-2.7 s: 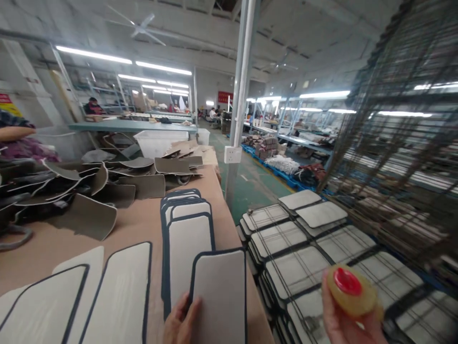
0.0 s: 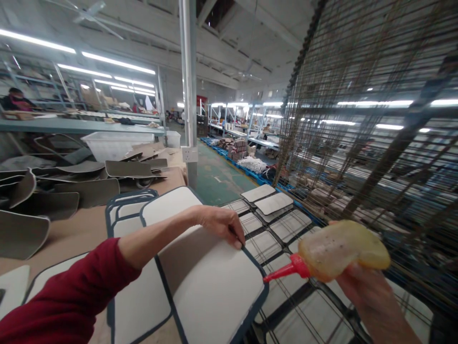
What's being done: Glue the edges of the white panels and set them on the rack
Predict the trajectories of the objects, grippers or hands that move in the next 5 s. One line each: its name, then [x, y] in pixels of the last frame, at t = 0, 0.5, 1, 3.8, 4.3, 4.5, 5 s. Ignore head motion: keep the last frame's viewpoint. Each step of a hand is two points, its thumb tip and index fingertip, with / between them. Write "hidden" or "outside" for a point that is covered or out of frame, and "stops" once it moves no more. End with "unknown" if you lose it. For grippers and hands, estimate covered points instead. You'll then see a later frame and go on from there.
white panel with dark edging: [204, 268] [195, 269] [187, 269] [182, 271] [181, 263] [185, 254] [177, 264]
glue squeeze bottle with red nozzle: [336, 251] hidden hidden hidden hidden hidden [289, 249]
left hand: [244, 259]/[242, 256] [239, 242]/[231, 245] [235, 236]/[223, 242] [208, 218]/[201, 220] [202, 213]/[197, 219] [203, 211]/[197, 217] [206, 208]/[196, 215]

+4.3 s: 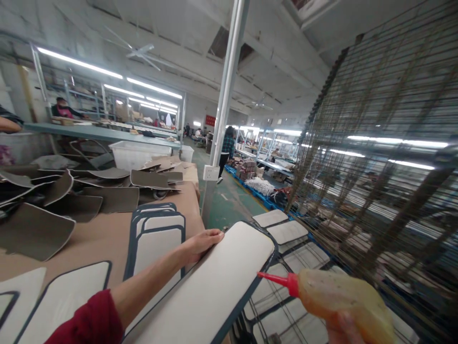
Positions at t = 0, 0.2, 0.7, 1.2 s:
white panel with dark edging: [206, 290] [210, 280] [202, 291] [201, 295]

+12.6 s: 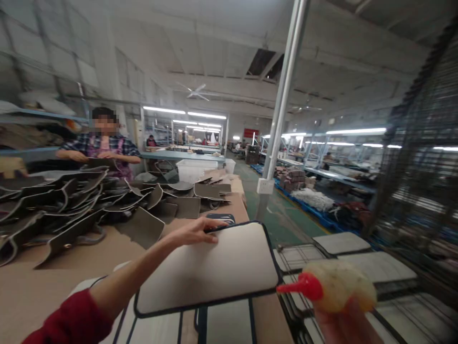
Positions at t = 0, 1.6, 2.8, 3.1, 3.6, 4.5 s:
white panel with dark edging: [211, 268] [206, 310] [198, 284] [198, 282] [209, 289] [213, 292]
glue squeeze bottle with red nozzle: [336, 286] [389, 302] [380, 303] [383, 308] [371, 303] [349, 293]
left hand: [219, 243]/[228, 227] [222, 267]/[238, 256] [215, 253]/[230, 244] [213, 251]/[228, 239] [218, 253]/[230, 240] [222, 251]/[230, 237]
right hand: [347, 283]/[334, 272] [393, 313]/[370, 269] [373, 309]/[365, 277] [384, 317]/[388, 284] unknown

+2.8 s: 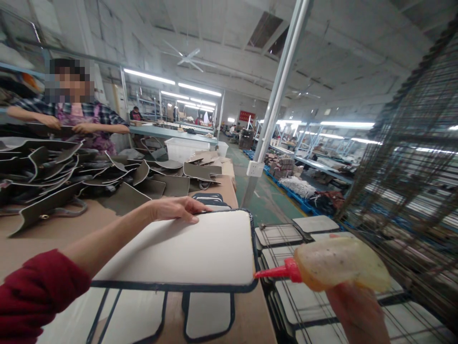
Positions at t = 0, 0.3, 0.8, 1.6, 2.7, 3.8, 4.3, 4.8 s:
white panel with dark edging: [182, 250] [183, 249] [193, 255] [197, 257] [202, 257] [198, 229] [208, 218] [185, 242]
glue squeeze bottle with red nozzle: [335, 264] [337, 268] [328, 264] [313, 257] [301, 266] hidden hidden [307, 235]
left hand: [200, 224]/[216, 217] [198, 223]/[214, 213] [203, 224]/[216, 215] [207, 223]/[216, 212] [209, 215]/[212, 203] [200, 200]/[198, 191] [196, 213]/[195, 205] [188, 213]/[195, 202]
right hand: [329, 268]/[328, 246] [336, 274]/[344, 251] unknown

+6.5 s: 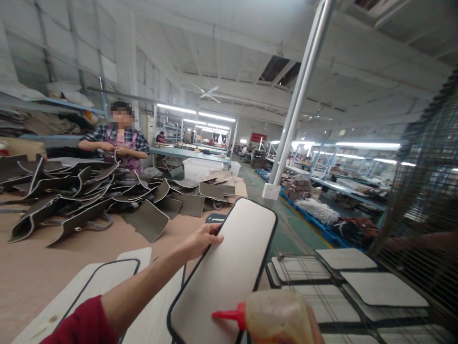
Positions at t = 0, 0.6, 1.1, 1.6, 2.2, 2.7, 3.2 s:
white panel with dark edging: [225, 272] [226, 277] [222, 278] [216, 273] [216, 292] [205, 308] [225, 293]
glue squeeze bottle with red nozzle: hidden [288, 296] [301, 282] [364, 305] [393, 282] [378, 275] [393, 313]
left hand: [230, 245]/[234, 235] [232, 249]/[236, 242] [227, 248]/[234, 239] [219, 246]/[228, 238] [221, 266]/[236, 261] [220, 275]/[235, 271] [228, 266]/[239, 256]

